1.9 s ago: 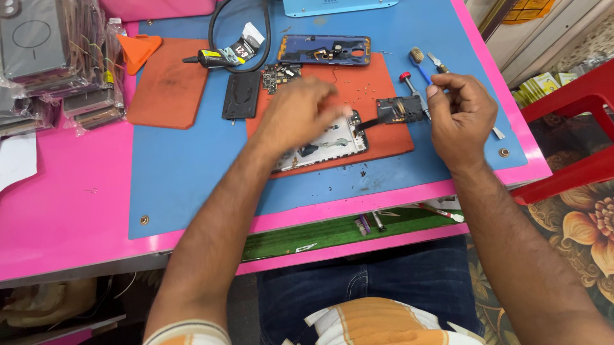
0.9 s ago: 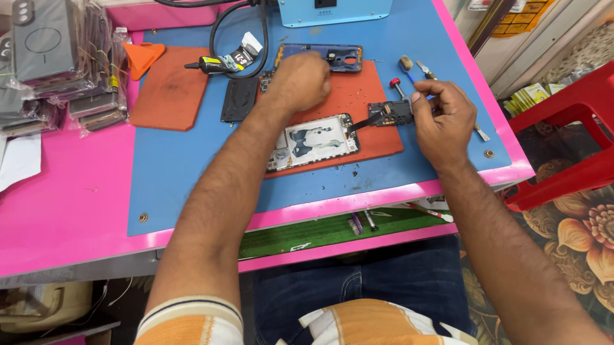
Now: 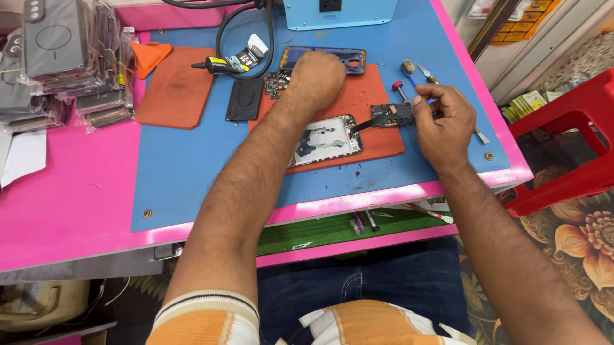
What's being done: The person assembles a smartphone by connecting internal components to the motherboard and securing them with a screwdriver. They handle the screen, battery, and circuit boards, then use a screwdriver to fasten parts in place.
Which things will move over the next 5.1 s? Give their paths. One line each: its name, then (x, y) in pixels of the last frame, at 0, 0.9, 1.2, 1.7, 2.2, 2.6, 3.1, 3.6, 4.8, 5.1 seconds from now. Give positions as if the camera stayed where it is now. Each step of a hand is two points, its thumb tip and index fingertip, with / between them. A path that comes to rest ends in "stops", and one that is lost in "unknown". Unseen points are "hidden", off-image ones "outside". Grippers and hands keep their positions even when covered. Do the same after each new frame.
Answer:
thin black antenna wire: hidden hidden hidden (343, 94) (341, 94) (339, 81) (339, 69) (339, 70) (343, 81) (343, 78)
left hand: (332, 83)/(328, 81) (321, 102)/(316, 97) (322, 107)/(316, 102) (336, 99)/(333, 91) (330, 96)/(327, 94) (312, 99)/(313, 85) (288, 78)/(294, 74) (286, 69)/(294, 74) (307, 102)/(306, 99) (317, 102)/(313, 99)
right hand: (417, 95)/(420, 90) (373, 95)/(376, 82) (344, 92)/(342, 81) (349, 87)/(347, 93) (355, 86)/(350, 82) (368, 71)/(366, 71) (390, 54)/(389, 56) (389, 55)/(388, 58) (389, 56)/(385, 58) (379, 63)/(374, 65)

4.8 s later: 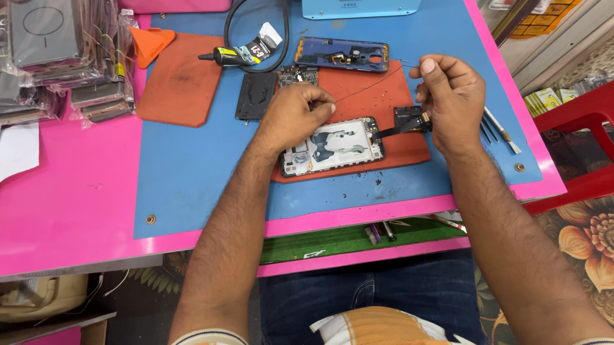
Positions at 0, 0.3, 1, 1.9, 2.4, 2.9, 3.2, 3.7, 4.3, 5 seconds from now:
opened phone frame with screen and black flex cable: (332, 148) (332, 148) (332, 148) (332, 148) (332, 148) (332, 148) (331, 148) (332, 134) (337, 128) (340, 132)
left hand: (333, 107)/(331, 103) (345, 108)/(338, 103) (359, 93)/(360, 91) (365, 113)/(362, 112) (369, 109)/(364, 109) (367, 109)/(365, 110) (367, 107)/(363, 109) (361, 77)/(358, 78) (366, 98)/(363, 97) (369, 110)/(364, 80)
right hand: (429, 62)/(422, 64) (416, 70)/(409, 71) (390, 106)/(389, 99) (380, 163)/(382, 137) (372, 175)/(359, 164) (375, 170)/(385, 153) (373, 167)/(381, 159) (375, 139)/(381, 102) (392, 110)/(392, 80) (389, 85)/(388, 87)

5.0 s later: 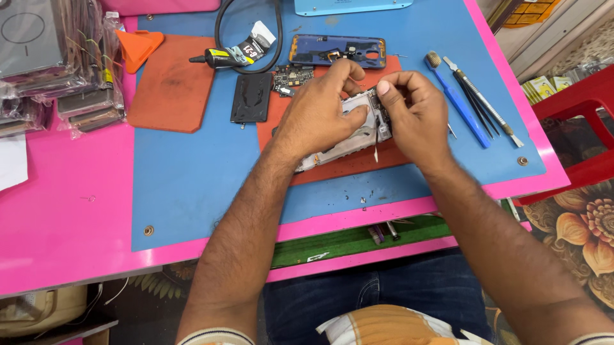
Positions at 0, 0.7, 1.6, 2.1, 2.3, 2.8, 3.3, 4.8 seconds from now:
left hand: (363, 110)/(358, 79) (360, 89)/(360, 90) stops
right hand: (383, 83)/(382, 85) (382, 92)/(384, 90) (372, 96)/(375, 91) (377, 113)/(384, 92) (382, 114)/(384, 94) (382, 110)/(384, 92) (380, 105)/(382, 88) (383, 102)/(384, 94)

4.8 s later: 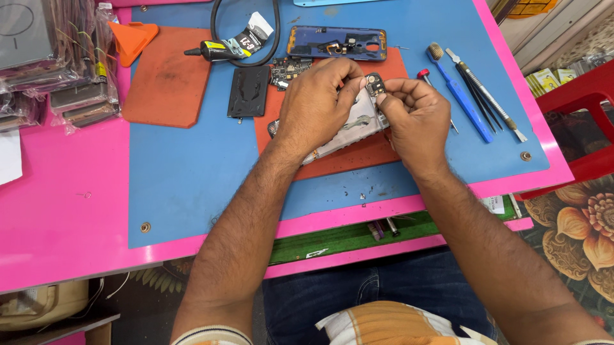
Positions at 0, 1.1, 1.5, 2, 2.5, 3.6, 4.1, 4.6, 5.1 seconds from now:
left hand: (362, 80)/(356, 80) (371, 96)/(363, 76) (374, 97)/(366, 78) (373, 97)/(368, 76) (376, 99)/(366, 80) (358, 85)/(360, 74) (360, 114)/(365, 98) (360, 102)/(367, 88) (354, 99)/(369, 92)

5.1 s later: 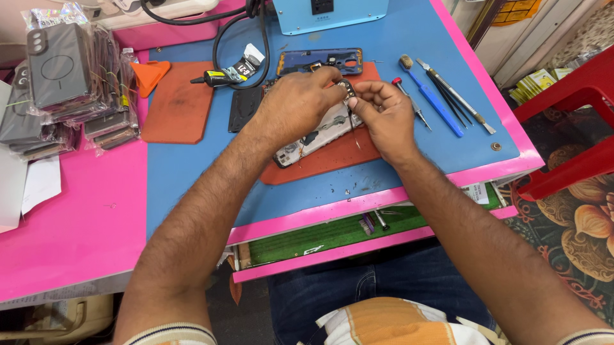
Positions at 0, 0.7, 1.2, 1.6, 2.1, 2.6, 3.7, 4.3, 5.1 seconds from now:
left hand: (329, 101)/(341, 95) (337, 99)/(337, 92) (336, 107)/(333, 96) (336, 109)/(338, 89) (336, 101)/(330, 99) (339, 102)/(338, 96) (343, 105)/(336, 105) (345, 107)/(339, 102) (340, 107)/(337, 101)
right hand: (353, 101)/(355, 89) (347, 102)/(347, 96) (349, 102)/(350, 96) (349, 103)/(350, 97) (349, 103)/(349, 97) (349, 102)/(350, 92) (352, 104)/(350, 84) (348, 105)/(345, 97) (349, 104)/(347, 102)

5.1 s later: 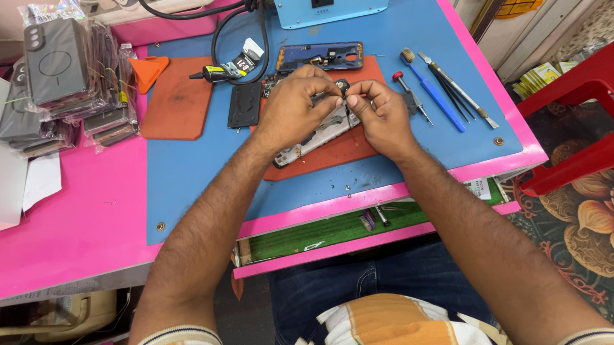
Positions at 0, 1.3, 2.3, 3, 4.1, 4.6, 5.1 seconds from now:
right hand: (350, 99)/(348, 96) (350, 103)/(349, 79) stops

